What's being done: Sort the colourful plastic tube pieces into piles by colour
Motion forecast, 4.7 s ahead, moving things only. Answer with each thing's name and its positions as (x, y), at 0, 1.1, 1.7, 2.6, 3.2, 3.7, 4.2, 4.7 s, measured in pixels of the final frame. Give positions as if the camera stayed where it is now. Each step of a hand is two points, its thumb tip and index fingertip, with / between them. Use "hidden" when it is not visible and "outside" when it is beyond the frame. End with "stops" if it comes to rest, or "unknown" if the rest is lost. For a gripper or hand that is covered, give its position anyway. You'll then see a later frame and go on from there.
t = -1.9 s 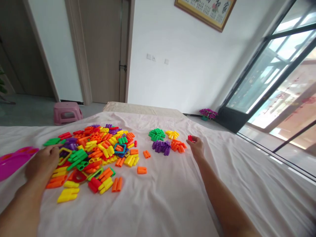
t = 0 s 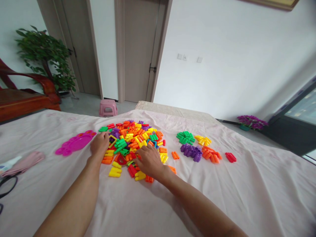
red tube piece: (132, 171) (132, 171) (132, 171) (130, 174) (238, 156) hidden hidden hidden
left hand: (106, 134)/(110, 133) (107, 135)/(108, 134) (107, 134)/(109, 134) (107, 134)/(110, 134) (107, 135)/(107, 134) (125, 147)/(126, 137) (154, 170)/(159, 166) (123, 135)/(125, 130)
right hand: (135, 159)/(137, 157) (239, 161)/(239, 161) (228, 151)/(226, 147) (130, 175)/(134, 171) (240, 155)/(240, 157) (251, 163)/(248, 160) (176, 156)/(172, 150) (175, 158)/(169, 153)

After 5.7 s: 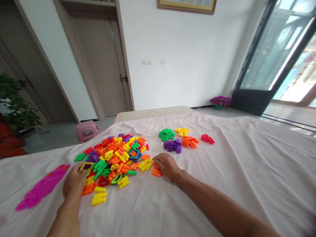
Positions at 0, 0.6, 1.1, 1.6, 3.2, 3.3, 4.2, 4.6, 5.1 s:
yellow square frame: (86, 169) (89, 166) (85, 167) (92, 161) hidden hidden (60, 191) stops
blue square frame: (134, 155) (134, 155) (134, 155) (135, 156) hidden hidden (68, 186) stops
left hand: (84, 168)/(84, 163) (87, 165)/(86, 160) (84, 163)/(85, 163) (93, 157)/(95, 159) unknown
right hand: (155, 160)/(153, 163) (145, 159)/(142, 156) (138, 159)/(136, 157) (138, 160)/(136, 157) (125, 183)/(123, 179) (124, 183)/(122, 179) (124, 177)/(124, 178) (125, 168)/(127, 169) (126, 168)/(128, 170)

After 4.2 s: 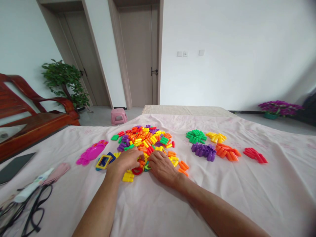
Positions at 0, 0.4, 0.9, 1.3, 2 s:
bunch of green, red and yellow frames: (145, 166) (150, 163) (150, 163) (153, 160) (128, 140)
left hand: (137, 164)/(143, 161) (135, 155)/(135, 155) (151, 174)/(154, 159) (154, 168)/(153, 159) (134, 145)/(129, 141)
right hand: (150, 167)/(150, 168) (153, 160)/(154, 161) (154, 160)/(155, 162) (156, 157)/(156, 159) (162, 149)/(158, 149)

